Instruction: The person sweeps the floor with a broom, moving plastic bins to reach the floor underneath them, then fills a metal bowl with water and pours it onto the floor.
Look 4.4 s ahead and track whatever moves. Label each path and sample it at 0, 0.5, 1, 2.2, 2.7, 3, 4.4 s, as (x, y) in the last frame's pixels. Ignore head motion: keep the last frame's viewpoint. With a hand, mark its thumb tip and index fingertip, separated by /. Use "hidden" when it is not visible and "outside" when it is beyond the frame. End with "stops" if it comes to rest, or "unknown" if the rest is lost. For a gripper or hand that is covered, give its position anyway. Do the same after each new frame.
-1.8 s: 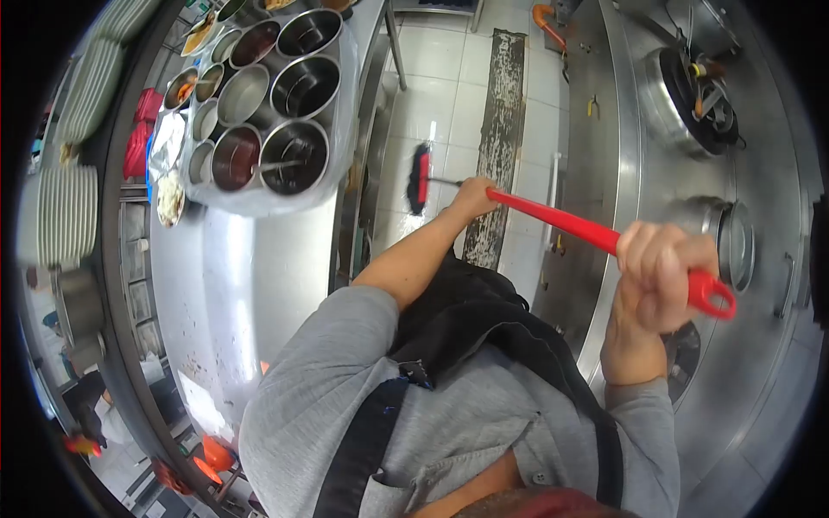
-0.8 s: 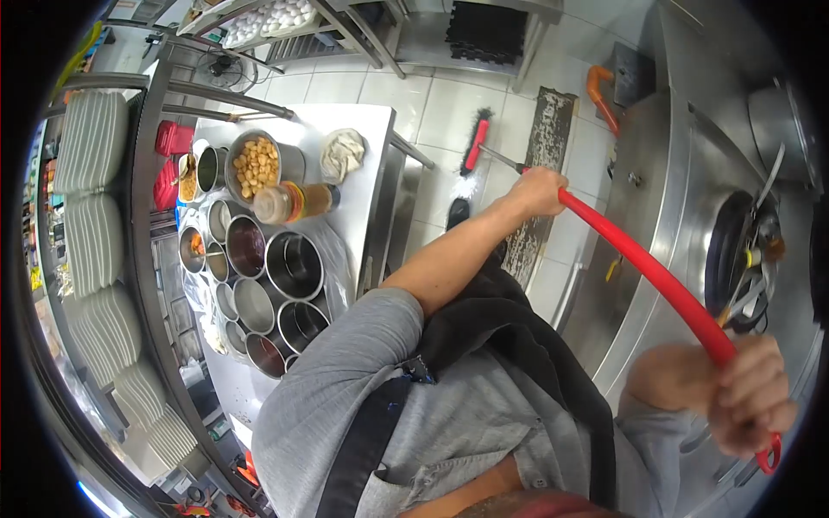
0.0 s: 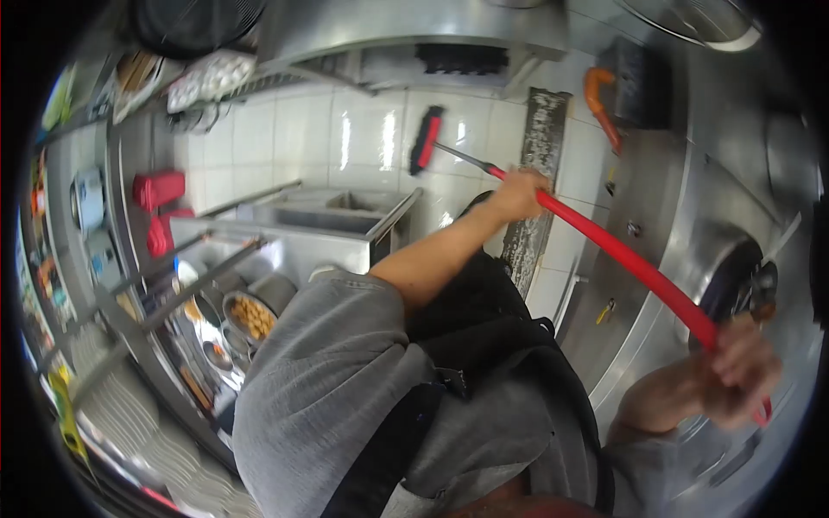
red-handled broom: (545, 199) (652, 173) (654, 370) (612, 226) (625, 294) (596, 410) (521, 454)
left hand: (540, 197)/(539, 194) (618, 166)/(626, 151) (631, 334)/(626, 323) (621, 233)/(620, 228) (602, 274)/(599, 267) (562, 380)/(563, 369) (510, 399)/(511, 392)
right hand: (753, 386)/(736, 378) (688, 335)/(679, 336) outside (730, 488)/(705, 486) (638, 486)/(627, 485) outside outside

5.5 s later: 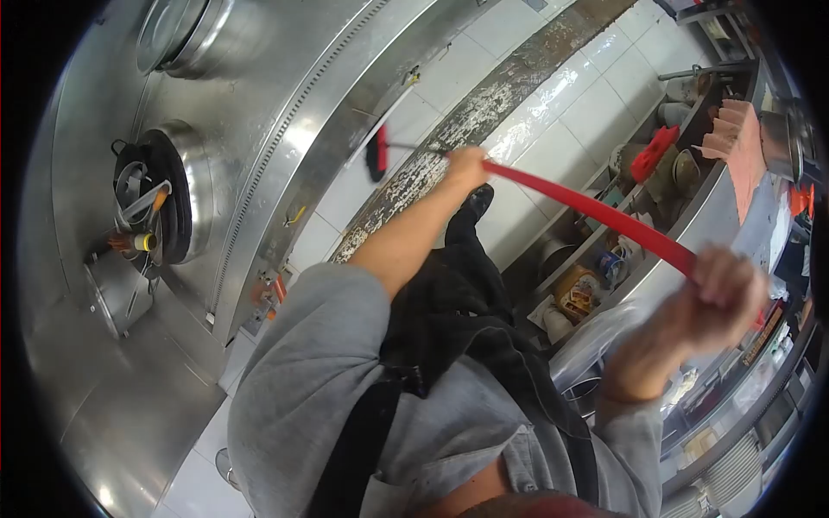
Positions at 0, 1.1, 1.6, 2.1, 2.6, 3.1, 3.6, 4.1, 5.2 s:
red-handled broom: (495, 168) outside (707, 10) hidden hidden hidden hidden hidden hidden
left hand: (489, 165)/(478, 163) (638, 10)/(624, 10) (695, 22)/(683, 14) unknown

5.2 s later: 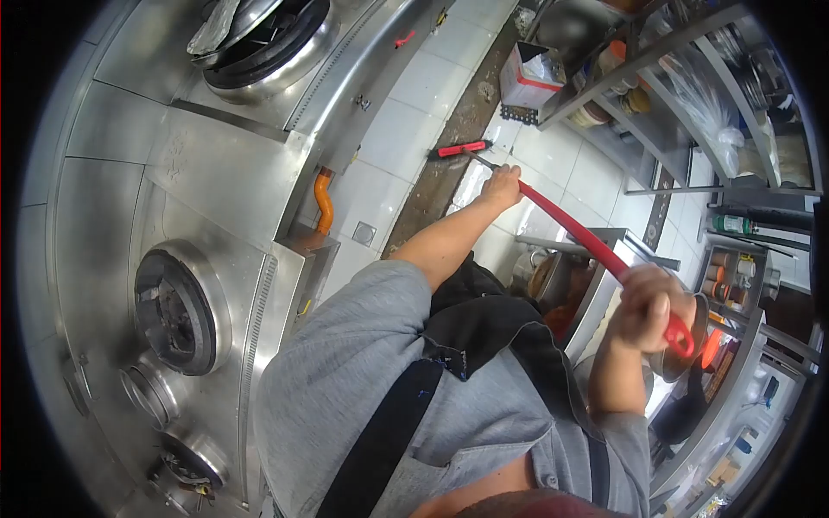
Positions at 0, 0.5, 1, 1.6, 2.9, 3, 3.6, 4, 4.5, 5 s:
red-handled broom: (527, 190) (610, 82) (583, 17) (588, 22) hidden hidden hidden hidden hidden hidden
left hand: (526, 190)/(518, 179) (469, 191)/(461, 181) (395, 246)/(387, 254) (431, 301)/(427, 310) (470, 350)/(473, 348) (471, 358)/(474, 355) (349, 485)/(352, 485) (416, 435)/(423, 432) (249, 497)/(254, 496) (155, 425)/(160, 424)
right hand: (670, 299)/(662, 300) (713, 74)/(699, 85) outside (439, 164)/(431, 156) (348, 328)/(346, 323) (353, 334)/(348, 329) (250, 493)/(258, 490) outside (188, 452)/(188, 448) (133, 375)/(130, 361)

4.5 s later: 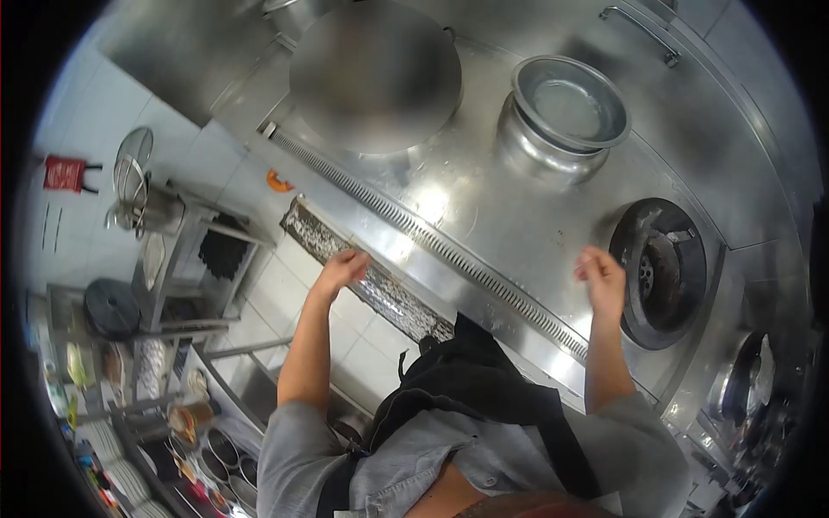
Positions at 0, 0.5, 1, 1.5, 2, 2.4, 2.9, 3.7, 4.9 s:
large stainless steel bowl: (570, 104) (566, 101) (558, 100) (412, 149) (263, 238) (248, 245) (245, 211) (281, 250) (313, 249)
left hand: (367, 259)/(366, 268) (514, 86)/(502, 88) (500, 79)/(493, 73) (334, 134)/(337, 130) (223, 249)/(221, 243) (223, 269)/(222, 267) (221, 223)/(220, 222) (255, 264)/(253, 262) (309, 284)/(313, 287)
right hand: (582, 256)/(578, 249) (618, 126)/(629, 133) (615, 128)/(626, 133) (498, 175)/(506, 170) (313, 227)/(323, 218) (280, 229)/(282, 225) (271, 203)/(274, 202) (313, 246)/(318, 246) (325, 239)/(326, 240)

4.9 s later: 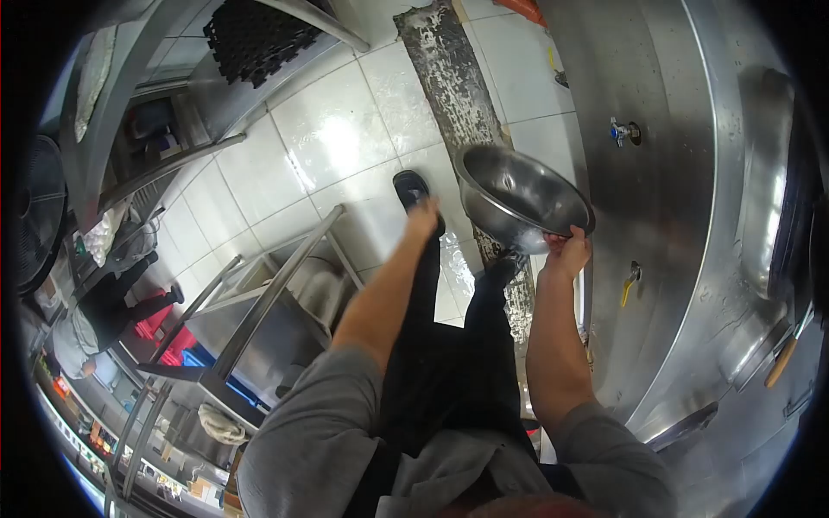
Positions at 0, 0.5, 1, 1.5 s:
large stainless steel bowl: (522, 197) (525, 243) (661, 482) (681, 496)
left hand: (445, 205)/(440, 202) (458, 399)/(458, 395) (459, 386)/(453, 371) (561, 382)/(554, 363)
right hand: (571, 223)/(568, 223) (573, 273)/(568, 271) (676, 481)/(677, 468) (656, 517)/(656, 514)

